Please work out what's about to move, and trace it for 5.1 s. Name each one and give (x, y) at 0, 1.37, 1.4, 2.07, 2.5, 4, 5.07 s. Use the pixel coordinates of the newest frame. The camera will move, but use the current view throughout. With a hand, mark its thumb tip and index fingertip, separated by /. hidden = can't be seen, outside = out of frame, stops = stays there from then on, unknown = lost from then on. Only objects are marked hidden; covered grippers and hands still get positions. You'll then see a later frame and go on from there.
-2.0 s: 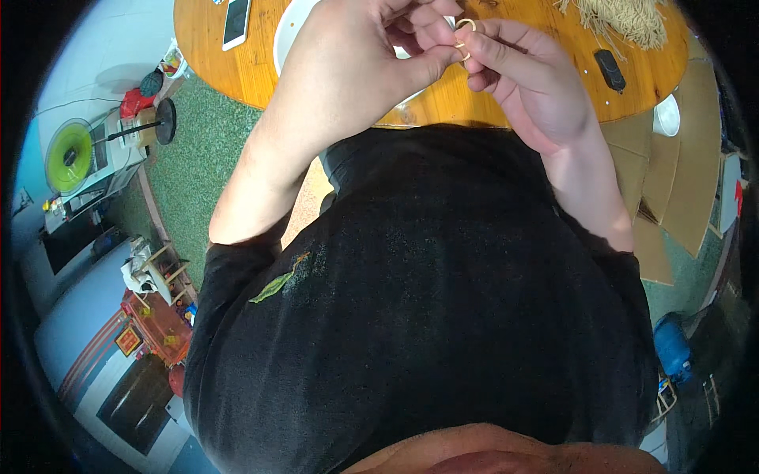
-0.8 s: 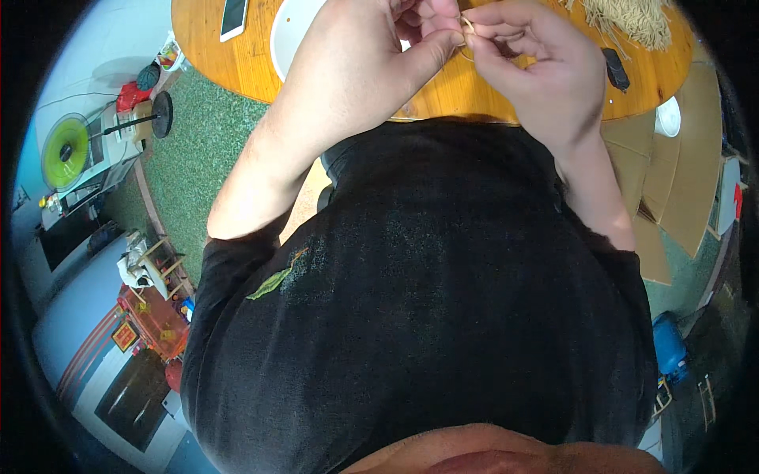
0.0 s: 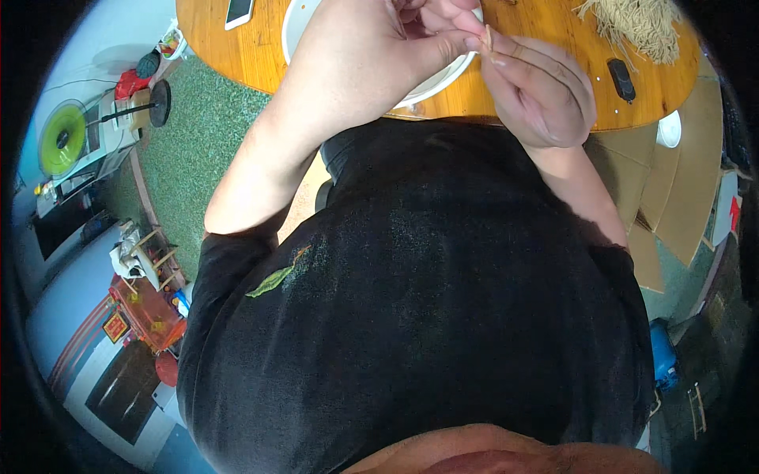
orange paper bucket with white interior: (382, 36) (386, 21) (386, 22) outside outside outside outside
beige twine handle: (486, 38) (483, 51) (483, 52) (421, 80) (444, 77) outside (462, 24)
left hand: (472, 42)/(476, 14) (468, 69)/(458, 17) (468, 82)/(462, 26) (347, 79)/(370, 31) (316, 92)/(294, 62) (372, 81)/(356, 39) (430, 76)/(441, 62)
right hand: (480, 52)/(503, 56) (500, 59)/(508, 52) (497, 61)/(505, 54) (456, 105)/(461, 94) (571, 133)/(568, 128) outside (493, 34)/(493, 9)

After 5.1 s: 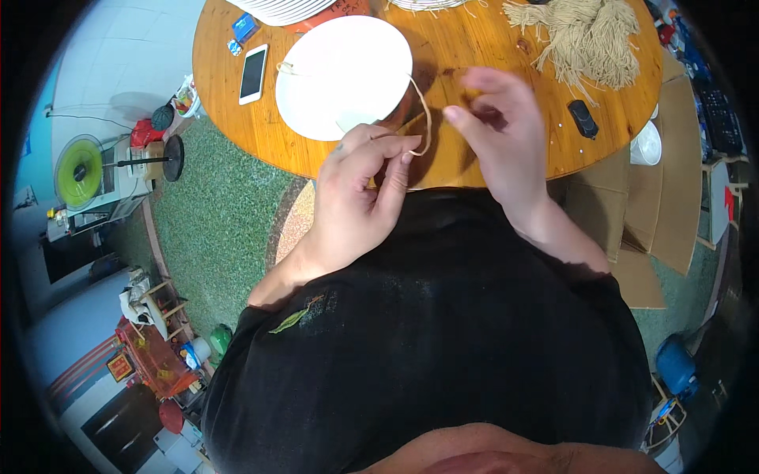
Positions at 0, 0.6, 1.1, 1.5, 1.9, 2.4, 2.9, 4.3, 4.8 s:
orange paper bucket with white interior: (345, 78) (345, 78) (355, 68) (357, 71) (360, 73) (363, 76) (370, 75) (359, 86) (383, 81)
beige twine handle: (427, 111) (433, 105) (421, 97) (417, 98) (420, 99) (420, 101) (411, 101) (427, 108) (414, 106)
left hand: (407, 156)/(414, 144) (411, 160)/(397, 148) (404, 120)/(387, 100) (403, 120)/(397, 99) (402, 124)/(401, 100) (401, 129)/(401, 102) (388, 117)/(396, 108) (394, 103)/(391, 100) (398, 105)/(397, 102)
right hand: (451, 115)/(451, 91) (434, 143)/(430, 140) (430, 123)/(429, 126) (421, 123)/(420, 125) (419, 125)/(418, 126) (418, 126)/(418, 130) (418, 124)/(420, 129) (441, 119)/(446, 99) (430, 113)/(431, 110)

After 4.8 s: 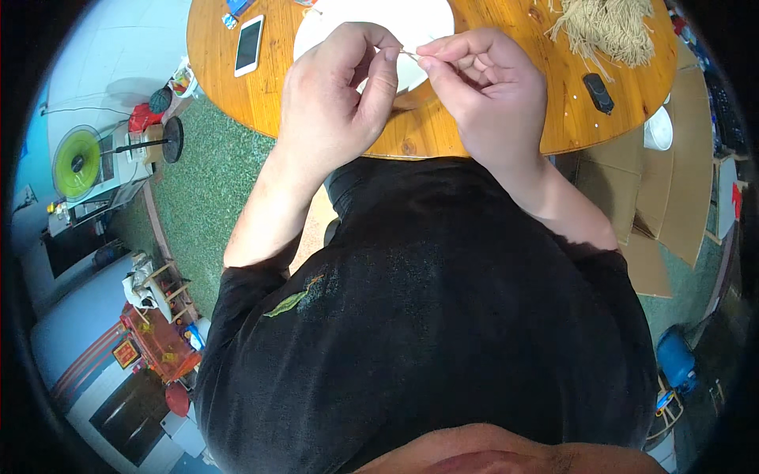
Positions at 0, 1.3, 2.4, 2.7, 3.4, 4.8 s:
orange paper bucket with white interior: (375, 30) (384, 33) (380, 29) (383, 28) (379, 24) (380, 74)
beige twine handle: (410, 55) (439, 70) (434, 51) (437, 53) (429, 72) (451, 76)
left hand: (392, 54)/(390, 51) (422, 82)/(420, 73) (420, 54)/(429, 55) (415, 48)/(420, 48) (397, 41)/(395, 41) (441, 60)/(453, 47)
right hand: (428, 62)/(430, 58) (460, 72)/(465, 71) (447, 61)/(452, 57) (455, 66)/(453, 65) (447, 106)/(451, 110) (455, 77)/(449, 84)

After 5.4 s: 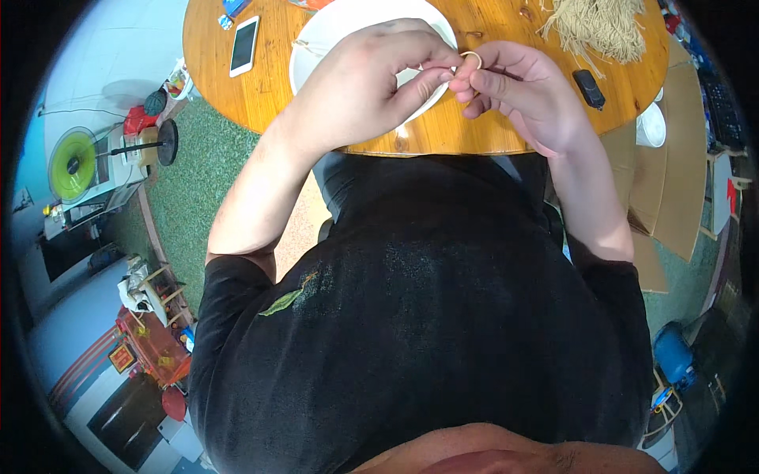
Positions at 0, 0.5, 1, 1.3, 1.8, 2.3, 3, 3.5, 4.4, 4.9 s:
orange paper bucket with white interior: (374, 59) (377, 59) (373, 60) (372, 64) (379, 65) (381, 86) (485, 26) hidden hidden hidden
beige twine handle: (470, 56) (469, 70) (459, 70) (458, 74) (461, 69) (438, 112) (405, 72) hidden hidden hidden
left hand: (443, 75)/(452, 63) (446, 82)/(459, 73) (450, 74)/(458, 65) (455, 79)/(452, 74) (415, 99)/(418, 92) (424, 142)/(420, 70) (441, 128)/(423, 102) (411, 93)/(390, 29) (264, 35)/(234, 40) (262, 25)/(235, 27)
right hand: (476, 74)/(457, 77) (472, 91)/(464, 83) (467, 89)/(463, 76) (461, 89)/(465, 80) (473, 82)/(478, 75) (464, 118)/(480, 111) (572, 103)/(563, 16) unknown

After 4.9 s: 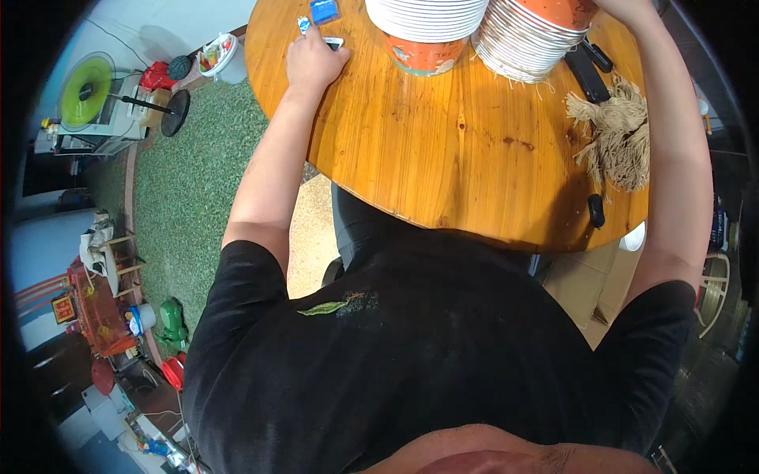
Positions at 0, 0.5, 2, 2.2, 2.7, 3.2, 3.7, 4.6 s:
orange paper bucket with white interior: hidden hidden outside (506, 168) (491, 131) (489, 125) (502, 131) (435, 127)
beige twine handle: hidden hidden hidden hidden hidden hidden (575, 154) (560, 190)
left hand: (343, 49)/(317, 37) (287, 63)/(262, 61) (408, 48)/(354, 9) (369, 203)/(353, 152) (473, 192)/(482, 178) (476, 185)/(484, 171) (480, 193)/(489, 153) (456, 182)/(468, 147)
right hand: outside outside (554, 31)/outside (520, 231)/(520, 228) (598, 157)/(601, 149) (586, 159)/(588, 153) (580, 160)/(583, 156) (518, 180)/(518, 175)

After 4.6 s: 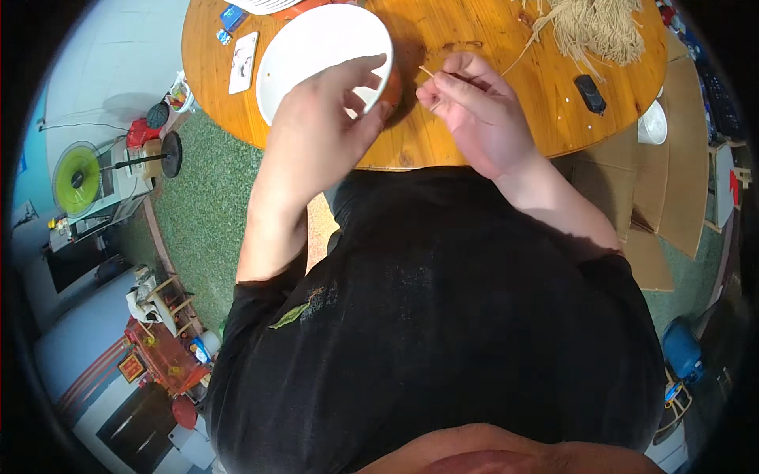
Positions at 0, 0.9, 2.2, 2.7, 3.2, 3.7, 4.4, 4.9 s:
orange paper bucket with white interior: (326, 66) (331, 69) (341, 68) (346, 68) (355, 72) (373, 59) (373, 64) (379, 63)
beige twine handle: (508, 70) (495, 76) (494, 80) (504, 87) (525, 75) (522, 58) (456, 66) (476, 83)
left hand: (379, 109)/(375, 68) (371, 116)/(375, 71) (387, 101)/(386, 93) (373, 91)/(370, 85) (378, 95)/(377, 92) (396, 96)/(391, 76) (407, 101)/(399, 81) (410, 117)/(387, 84)
right hand: (448, 78)/(446, 72) (414, 86)/(416, 78) (407, 98)/(410, 95) (417, 112)/(421, 108) (432, 99)/(432, 93) (426, 101)/(424, 98) (419, 81)/(420, 70) (426, 115)/(425, 107)

